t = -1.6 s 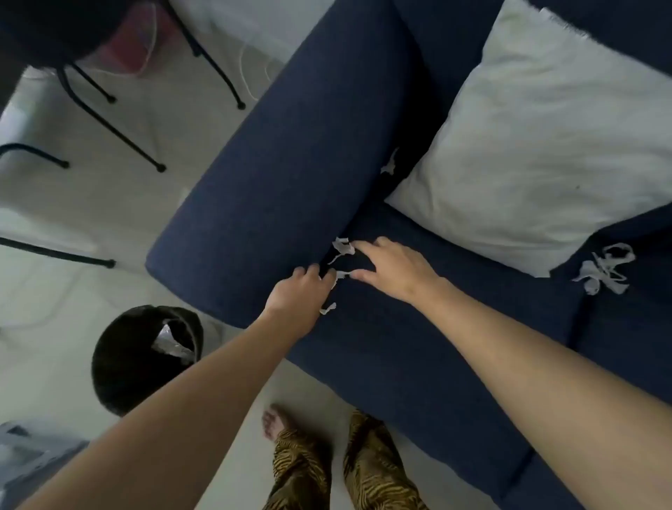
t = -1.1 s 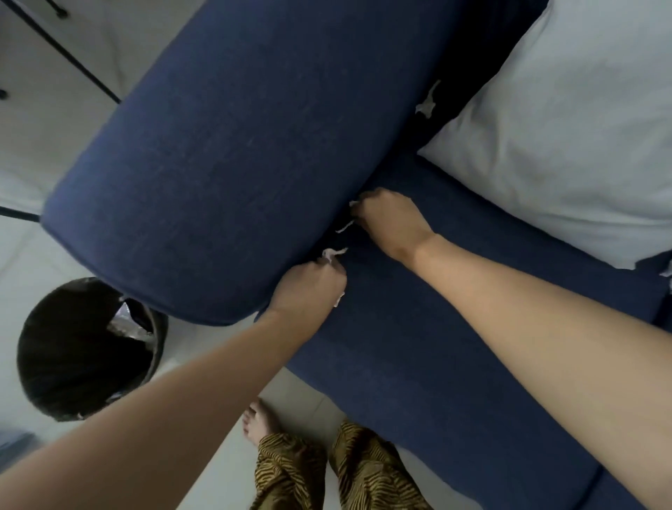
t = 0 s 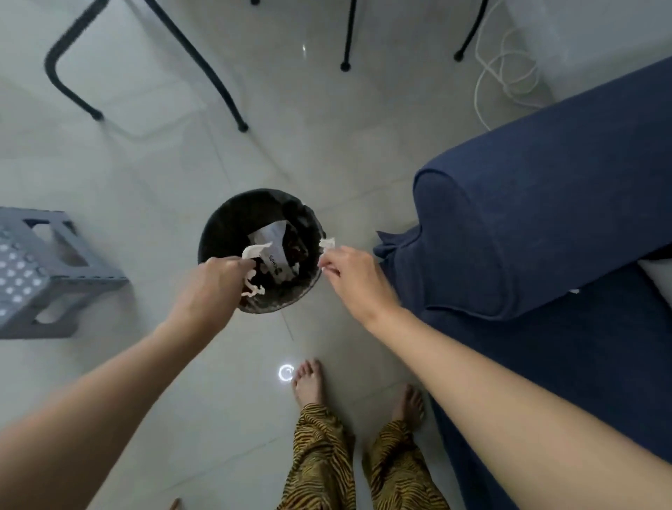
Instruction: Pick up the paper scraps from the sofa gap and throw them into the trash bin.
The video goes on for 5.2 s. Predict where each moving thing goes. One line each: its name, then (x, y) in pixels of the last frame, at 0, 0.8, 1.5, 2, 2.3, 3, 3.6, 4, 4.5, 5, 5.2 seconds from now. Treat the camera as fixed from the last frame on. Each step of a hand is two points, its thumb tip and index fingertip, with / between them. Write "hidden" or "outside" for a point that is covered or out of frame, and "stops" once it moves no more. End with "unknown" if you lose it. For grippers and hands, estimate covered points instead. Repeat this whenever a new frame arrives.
curled white paper strip: (253, 254) (268, 265) (268, 265) (268, 265) (268, 265) (268, 265) (268, 265) hidden hidden hidden hidden
small crumpled paper scrap: (327, 244) (297, 247) (297, 247) (297, 247) (297, 247) (297, 247) (297, 247) (297, 247) (297, 247) hidden hidden
tiny thin paper sliver: (574, 290) (574, 290) (574, 290) (574, 290) (574, 290) (630, 281) outside (465, 166) (236, 251) hidden hidden
small twisted paper scrap: (666, 227) (666, 227) (666, 227) (666, 227) (666, 227) (641, 224) outside (525, 139) (317, 239) (290, 243) (296, 250)
left hand: (223, 288)/(249, 273) (257, 278)/(238, 228) (450, 373)/(415, 292) outside/(647, 305) (665, 349)/(638, 271) (530, 313)/(568, 313) (644, 261)/(652, 273) (451, 174)/(438, 190) (221, 258)/(226, 265) (241, 279)/(222, 245) (240, 272)/(220, 243)
right hand: (326, 269)/(320, 268) (269, 261)/(287, 210) (475, 388)/(498, 314) outside outside outside/(660, 231) outside (562, 137)/(549, 133) (318, 240)/(304, 242) (277, 268)/(286, 240) (272, 270)/(281, 213)

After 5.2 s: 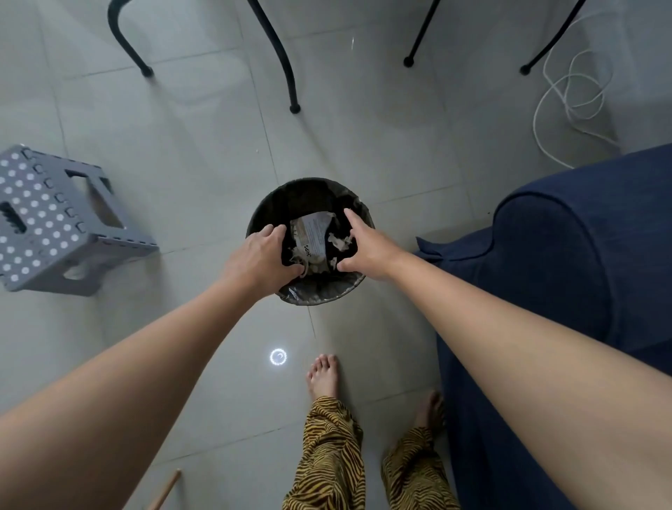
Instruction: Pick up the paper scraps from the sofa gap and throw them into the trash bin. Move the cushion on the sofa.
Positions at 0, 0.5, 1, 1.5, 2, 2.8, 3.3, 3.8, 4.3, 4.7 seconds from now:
white square cushion: outside outside outside outside outside (650, 494) (655, 490) (646, 490) stops
left hand: (304, 265)/(284, 230) (441, 198)/(389, 153) outside outside outside outside outside outside outside outside
right hand: (336, 268)/(349, 209) (450, 184)/(479, 137) outside outside outside outside outside outside outside outside

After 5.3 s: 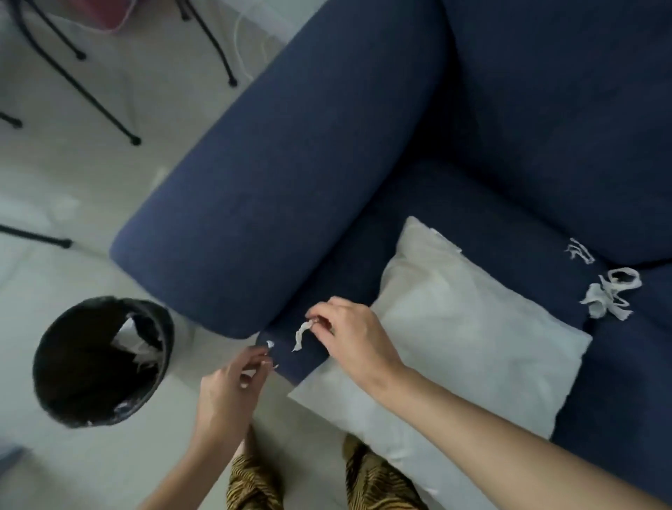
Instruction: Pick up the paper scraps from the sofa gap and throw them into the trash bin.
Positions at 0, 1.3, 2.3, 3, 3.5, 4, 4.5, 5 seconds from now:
wide crumpled paper scrap: (303, 332) (71, 373) hidden hidden hidden hidden hidden hidden
thin bent paper string: (579, 251) (579, 251) (579, 251) (579, 251) (565, 253) (550, 255) (415, 182) (21, 290)
tangled bunch of paper scraps: (611, 293) (611, 293) (611, 293) (611, 293) (603, 289) (635, 301) (509, 175) (28, 249)
left hand: (270, 364)/(272, 353) outside (453, 234)/(420, 144) (597, 283)/(616, 247) (573, 259)/(584, 263) (542, 246)/(557, 253) (405, 169)/(418, 173) outside
right hand: (314, 321)/(308, 316) (57, 379)/(74, 331) (442, 219)/(485, 169) (614, 314)/(648, 285) (600, 300)/(601, 287) (638, 312)/(626, 302) (513, 184)/(496, 176) (57, 247)/(60, 247)

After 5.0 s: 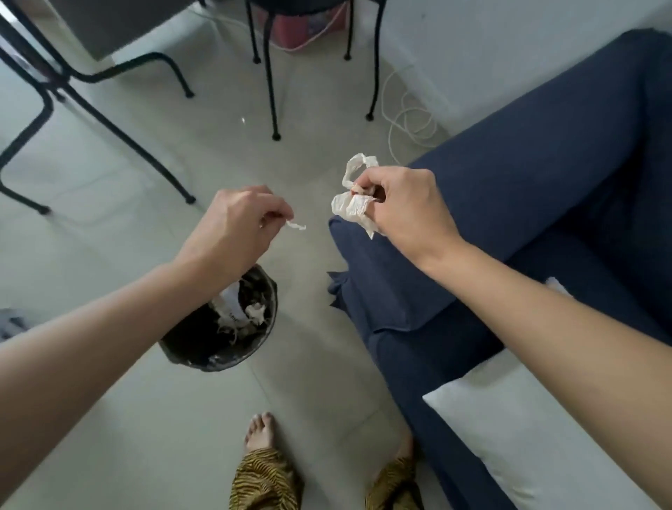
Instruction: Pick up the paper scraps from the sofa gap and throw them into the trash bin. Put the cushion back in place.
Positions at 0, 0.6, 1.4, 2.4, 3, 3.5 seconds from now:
white square cushion: (546, 426) (546, 426) (546, 426) (546, 426) (533, 432) (612, 400)
thin bent paper string: (295, 225) (186, 304) hidden hidden hidden hidden
tangled bunch of paper scraps: (356, 197) (223, 299) (202, 315) (296, 306) hidden hidden
left hand: (280, 219)/(291, 218) (166, 312)/(183, 301) (148, 323)/(149, 296) (432, 336)/(418, 286) (626, 405)/(564, 334) outside
right hand: (355, 202)/(357, 203) (239, 295)/(235, 292) (204, 313)/(218, 287) (463, 337)/(460, 317) (665, 459)/outside outside

